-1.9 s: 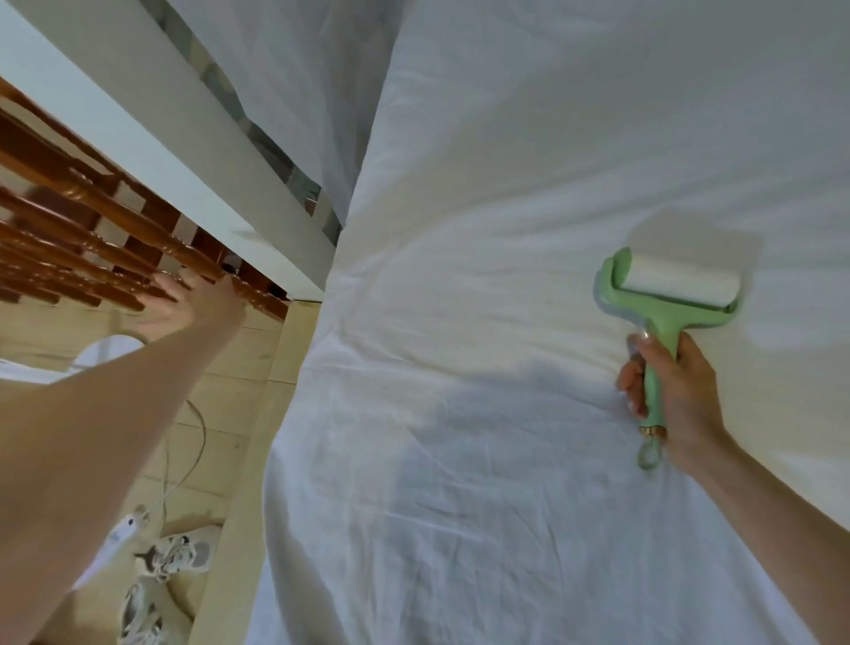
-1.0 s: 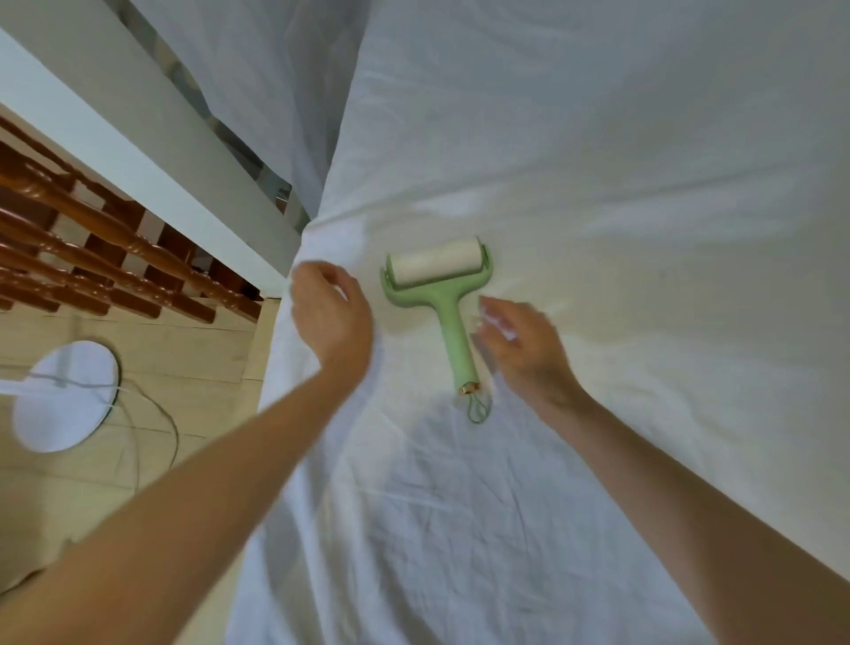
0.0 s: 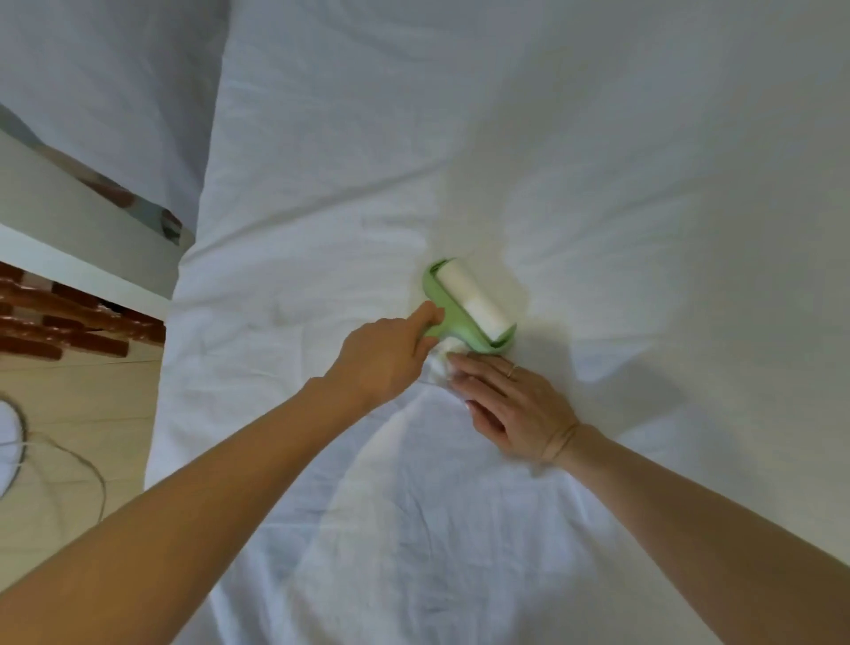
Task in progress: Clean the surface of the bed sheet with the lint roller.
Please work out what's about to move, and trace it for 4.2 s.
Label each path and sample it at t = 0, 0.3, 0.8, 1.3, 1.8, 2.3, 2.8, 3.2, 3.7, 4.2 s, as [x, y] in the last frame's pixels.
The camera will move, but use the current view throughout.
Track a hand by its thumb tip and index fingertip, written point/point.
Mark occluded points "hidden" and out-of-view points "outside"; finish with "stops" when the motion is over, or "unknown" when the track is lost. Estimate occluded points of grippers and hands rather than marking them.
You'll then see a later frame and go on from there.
green lint roller: [461, 317] [508, 250] [426, 401] [396, 331] [376, 354] [342, 454] [330, 393] [300, 428] [236, 511] [236, 293]
left hand: [437, 330]/[437, 312] [489, 275]/[482, 257] [409, 419]/[401, 392] [386, 364]/[377, 338] [376, 405]/[366, 379] [342, 502]/[331, 470] [327, 425]/[315, 406] [290, 465]/[279, 440] [222, 549]/[219, 530] [220, 308]/[214, 304]
right hand: [471, 390]/[456, 374] [578, 350]/[582, 318] [585, 341]/[596, 308] [497, 320]/[492, 281] [502, 323]/[492, 283] [502, 326]/[491, 288] [434, 423]/[424, 378] stops

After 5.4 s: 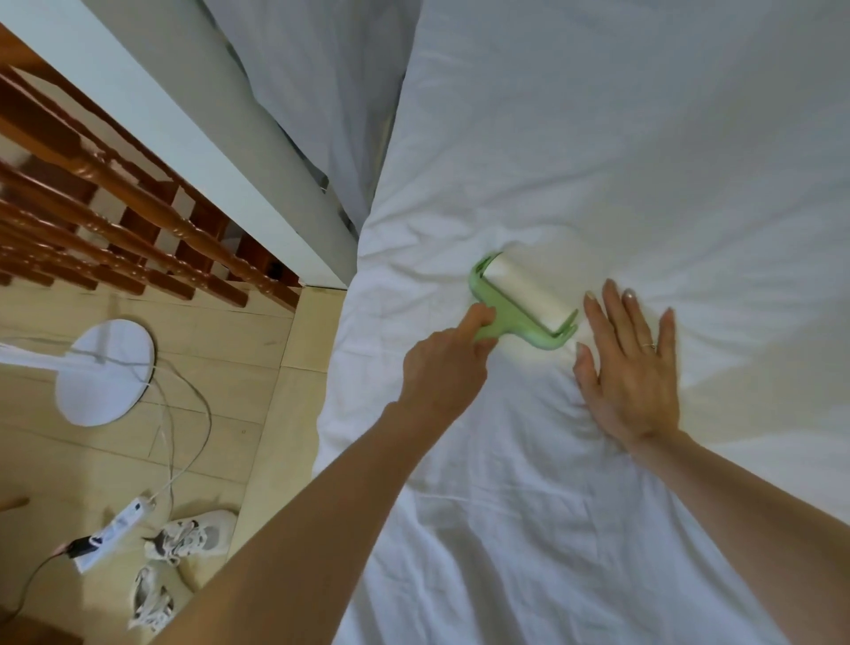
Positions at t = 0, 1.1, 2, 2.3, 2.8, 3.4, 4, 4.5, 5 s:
green lint roller: [515, 311] [632, 292] [493, 297] [496, 321] [532, 430] [527, 413] [535, 432] [468, 353] [518, 611]
left hand: [489, 329]/[485, 303] [525, 333]/[517, 298] [346, 296]/[344, 312] [347, 295]/[334, 296] [344, 303]/[331, 308] [348, 306]/[342, 305] [347, 310]/[341, 301] [325, 437]/[313, 460] [293, 475]/[274, 514]
right hand: [586, 346]/[595, 299] [606, 331]/[597, 345] [504, 329]/[495, 287] [512, 355]/[501, 309] [547, 501]/[530, 433] [558, 453]/[531, 409] [568, 457]/[532, 415] [475, 387]/[469, 338] [558, 623]/[518, 574]

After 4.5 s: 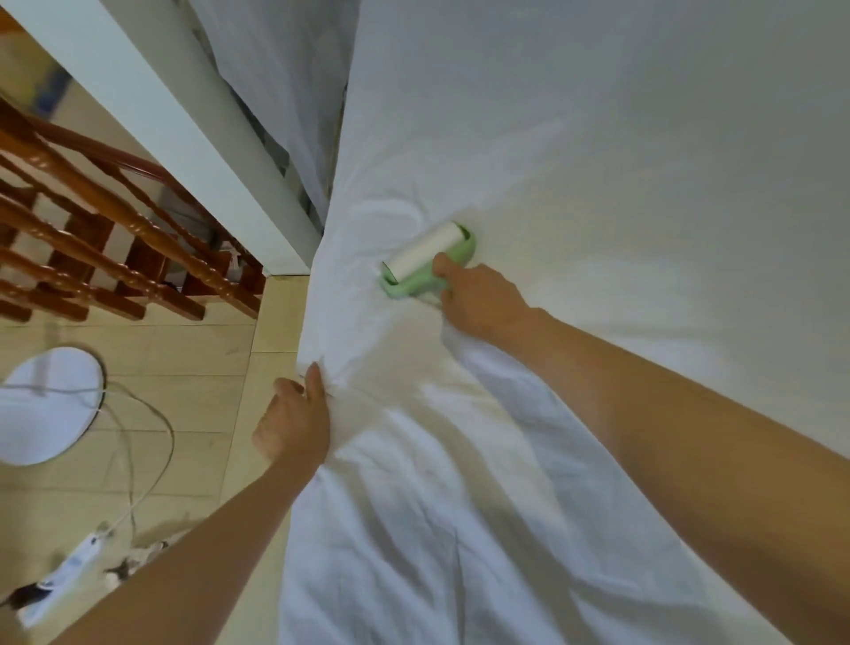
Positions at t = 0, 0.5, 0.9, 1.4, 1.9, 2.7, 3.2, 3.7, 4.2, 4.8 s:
green lint roller: [432, 269] [497, 439] [364, 379] [517, 314] [532, 362] [628, 438] [427, 477] [552, 547] [469, 518] [363, 470]
left hand: [309, 370]/[298, 399] [281, 407]/[266, 445] [285, 409]/[267, 436] [443, 400]/[410, 340] [435, 494]/[419, 370] [362, 475]/[284, 426] [273, 490]/[255, 506] [281, 503]/[261, 543] [268, 571]/[246, 602] [278, 538]/[272, 504]
right hand: [440, 295]/[431, 259] [529, 434]/[494, 413] [390, 398]/[364, 363] [542, 324]/[534, 313] [584, 342]/[577, 341] [668, 429]/[647, 417] [465, 481]/[427, 460] [598, 566]/[551, 532] [502, 541]/[467, 497] [393, 493]/[366, 456]

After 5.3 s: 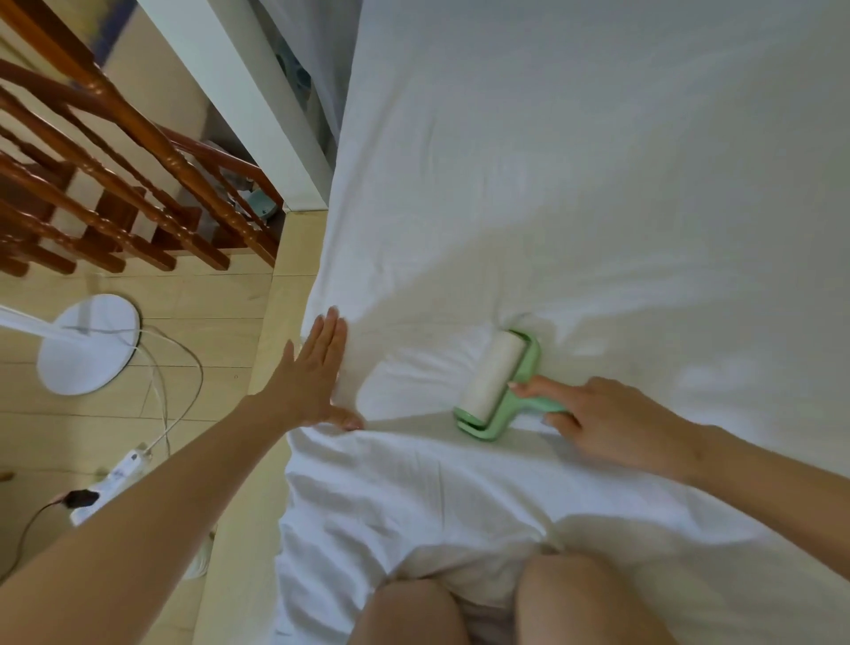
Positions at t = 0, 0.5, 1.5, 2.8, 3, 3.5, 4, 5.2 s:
green lint roller: [509, 392] [463, 385] [625, 361] [577, 262] [555, 198] [628, 433] [842, 384] outside
left hand: [365, 429]/[334, 319] [367, 464]/[321, 348] [500, 426]/[486, 314] [493, 435]/[487, 317] [491, 431]/[485, 316] [492, 430]/[485, 309] [486, 425]/[486, 306] outside
right hand: [539, 403]/[502, 373] [493, 409]/[461, 370] [648, 386]/[632, 353] [584, 295]/[583, 257] [555, 225]/[559, 193] [646, 478]/[631, 434] [842, 460]/outside outside

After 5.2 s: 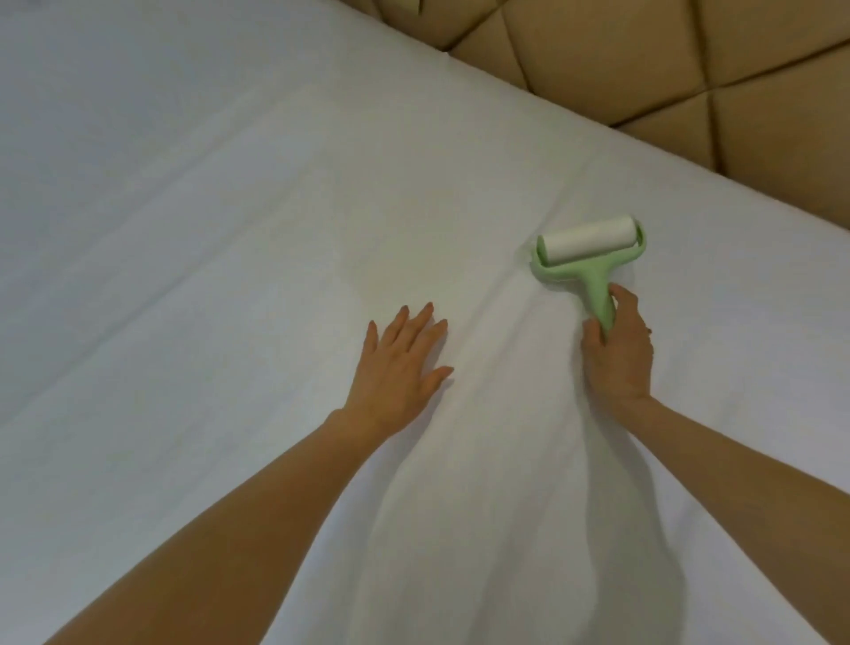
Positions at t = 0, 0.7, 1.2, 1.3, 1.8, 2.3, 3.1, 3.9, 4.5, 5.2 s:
green lint roller: [591, 265] [586, 285] [576, 297] [576, 299] [587, 293] [577, 301] [582, 290] [647, 322] [639, 247] [612, 182]
left hand: [449, 365]/[440, 316] [498, 251]/[501, 231] [490, 253]/[498, 227] [491, 251]/[499, 226] [535, 195]/[536, 182] [515, 217]/[547, 144] [516, 221]/[544, 143] [515, 225]/[553, 149] [523, 210]/[564, 148] [516, 169]/[597, 141]
right hand: [595, 321]/[609, 291] [589, 323]/[608, 304] [585, 327]/[598, 311] [585, 329]/[599, 312] [598, 317]/[613, 309] [594, 326]/[605, 319] [598, 320]/[611, 310] [644, 347]/[678, 344] [586, 251]/[594, 269] [592, 178]/[567, 169]

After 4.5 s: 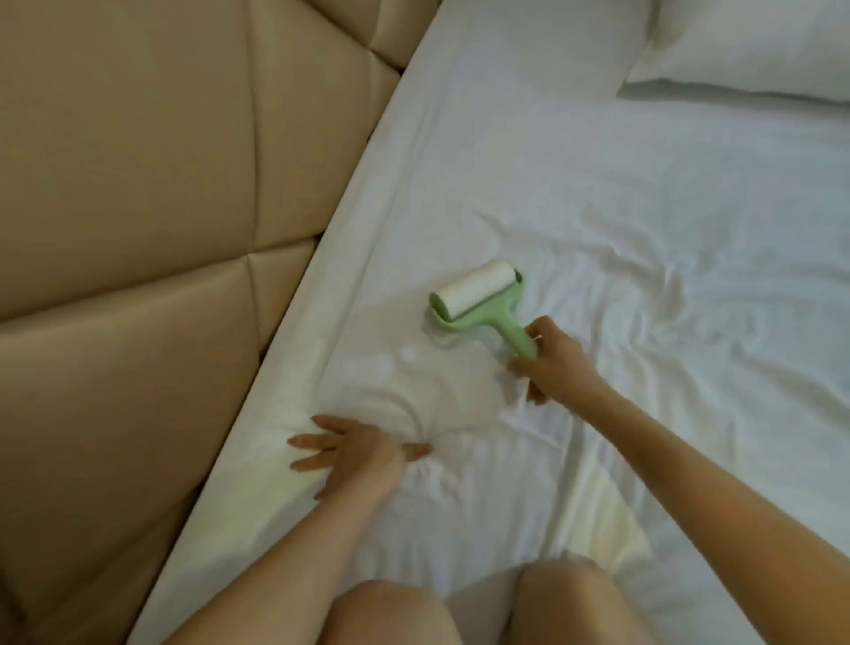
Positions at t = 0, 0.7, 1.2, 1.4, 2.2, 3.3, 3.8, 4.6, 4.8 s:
green lint roller: [486, 309] [405, 348] [382, 422] [399, 289] [366, 296] [350, 337] [352, 343] [370, 395] [395, 344]
left hand: [430, 448]/[309, 418] [340, 477]/[284, 377] [342, 480]/[289, 376] [321, 452]/[296, 369] [323, 445]/[283, 357] [330, 473]/[275, 379] [303, 399]/[294, 388] [358, 428]/[363, 387] [386, 370]/[393, 343]
right hand: [506, 360]/[522, 348] [396, 373]/[382, 407] [368, 451]/[347, 494] [392, 304]/[383, 341] [367, 311]/[367, 357] [357, 358]/[370, 401] [339, 403]/[330, 416] [533, 352]/[529, 315] [537, 350]/[530, 313]

